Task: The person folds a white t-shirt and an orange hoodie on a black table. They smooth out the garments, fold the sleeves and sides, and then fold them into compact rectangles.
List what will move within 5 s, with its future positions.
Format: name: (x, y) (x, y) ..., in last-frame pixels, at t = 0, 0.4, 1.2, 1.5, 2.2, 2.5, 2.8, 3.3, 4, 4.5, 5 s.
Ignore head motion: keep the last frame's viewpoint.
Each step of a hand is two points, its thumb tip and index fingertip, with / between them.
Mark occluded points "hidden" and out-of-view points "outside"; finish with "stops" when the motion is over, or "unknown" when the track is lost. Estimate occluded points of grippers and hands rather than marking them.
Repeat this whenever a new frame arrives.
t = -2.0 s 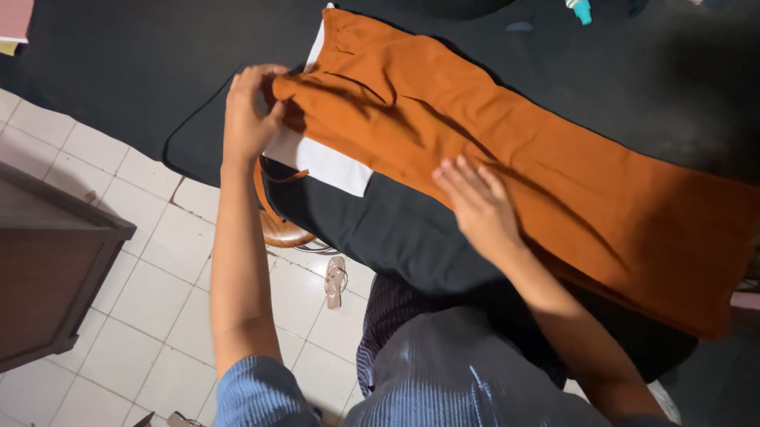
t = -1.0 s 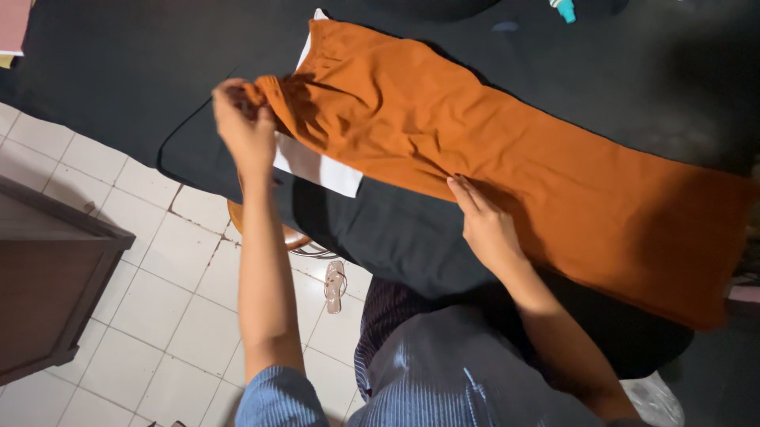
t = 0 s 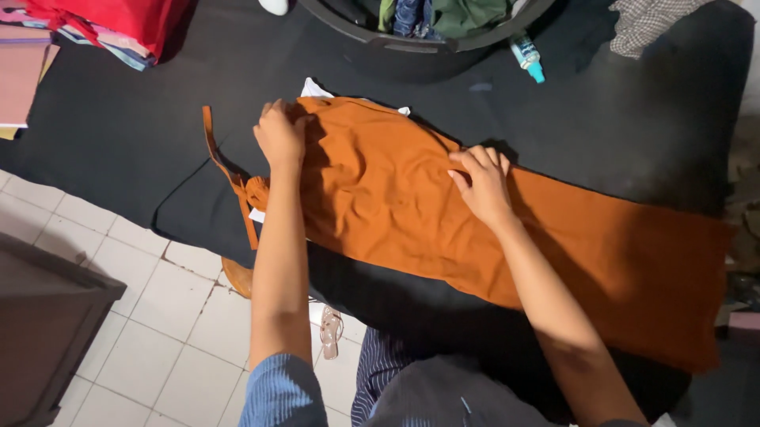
orange drawstring trousers: (489, 228) (489, 228) (493, 230) (493, 232) (493, 231) (485, 222) (469, 217) (475, 198) (487, 212) (504, 226) (459, 211)
left hand: (310, 117)/(291, 112) (289, 90)/(282, 86) (337, 137)/(331, 113) (332, 116)/(329, 112) (334, 123)/(313, 114) (314, 107)/(312, 81) (443, 234)/(447, 199) (397, 235)/(404, 221) (530, 287)/(532, 257) (558, 266)/(561, 256) (365, 151)/(366, 140)
right hand: (451, 173)/(454, 157) (465, 163)/(468, 149) (456, 179)/(466, 158) (466, 164)/(480, 166) (463, 151)/(477, 153) (469, 150)/(478, 147) (497, 200)/(507, 179) (533, 286)/(536, 271) (696, 327)/(729, 335) (696, 289)/(692, 287) (554, 271)/(552, 261)

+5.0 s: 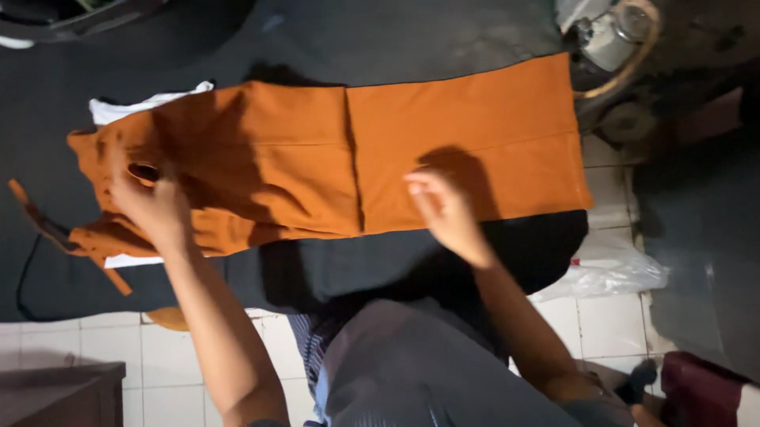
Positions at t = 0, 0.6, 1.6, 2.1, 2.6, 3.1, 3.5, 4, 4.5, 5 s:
orange drawstring trousers: (338, 160) (329, 169) (323, 169) (323, 169) (323, 169) (323, 169) (323, 169) (323, 169) (311, 174) (314, 164)
left hand: (163, 160)/(152, 149) (377, 139)/(377, 109) (388, 172)/(371, 140) (408, 152)/(384, 118) (414, 149)/(389, 113) (416, 130)/(400, 92) (411, 131)/(392, 92) (216, 180)/(167, 155) (234, 163)/(211, 140) (328, 164)/(311, 136)
right hand: (412, 187)/(408, 177) (496, 103)/(507, 77) (491, 171)/(515, 139) (453, 143)/(469, 104) (487, 109)/(506, 77) (433, 125)/(445, 93) (430, 123)/(441, 91) (327, 177)/(322, 141) (338, 164)/(345, 130) (487, 119)/(490, 107)

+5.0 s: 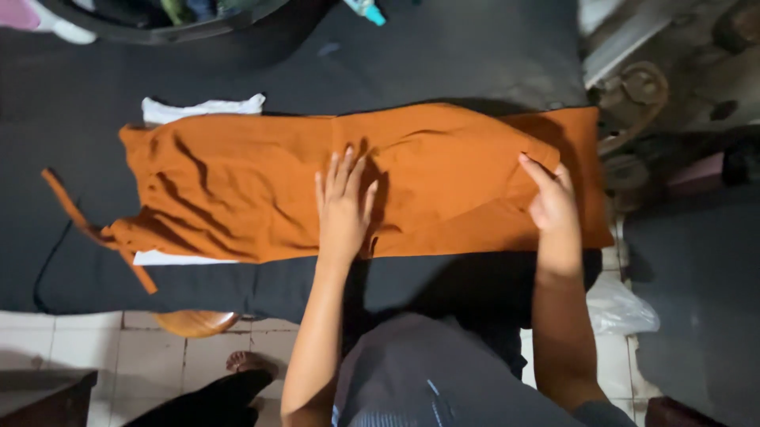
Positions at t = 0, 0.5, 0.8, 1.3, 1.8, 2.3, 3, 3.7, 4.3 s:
orange drawstring trousers: (354, 184) (363, 183) (373, 180) (371, 177) (376, 187) (371, 185) (361, 184) stops
left hand: (373, 184)/(360, 157) (392, 210)/(373, 170) (396, 211)/(383, 173) (426, 233)/(416, 179) (429, 232)/(417, 187) (364, 120)/(357, 117) (427, 153)/(429, 124) (449, 234)/(431, 178) (416, 200)/(392, 159)
right hand: (522, 159)/(524, 148) (586, 172)/(598, 150) (598, 184)/(609, 163) (595, 204)/(611, 187) (594, 193)/(611, 175) (574, 126)/(579, 118) (490, 160)/(497, 135) (492, 194)/(514, 160) (501, 196)/(519, 161)

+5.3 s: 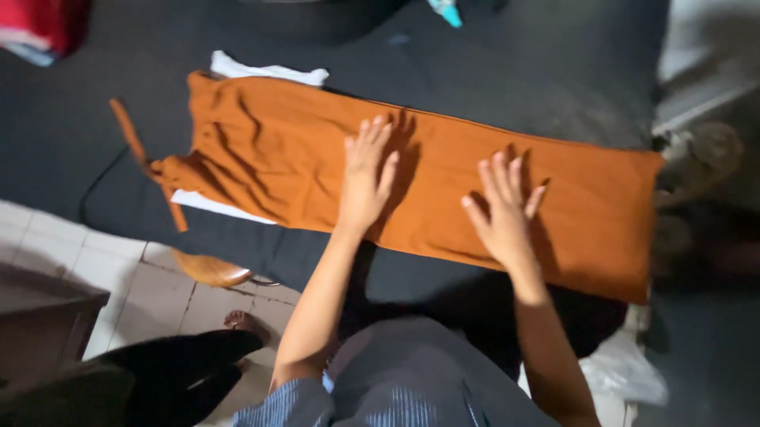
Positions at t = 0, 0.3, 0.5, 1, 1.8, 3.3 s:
orange drawstring trousers: (404, 180) (404, 180) (425, 187) (426, 182) (427, 187) (431, 188)
left hand: (393, 157)/(387, 127) (224, 139)/(202, 122) (221, 122)/(199, 123) (214, 94)/(200, 101) (193, 157)/(181, 157) (248, 118)/(215, 108)
right hand: (466, 201)/(486, 163) (379, 198)/(385, 157) (363, 197)/(367, 157) (360, 204)/(362, 164) (363, 210)/(366, 173) (348, 206)/(344, 178)

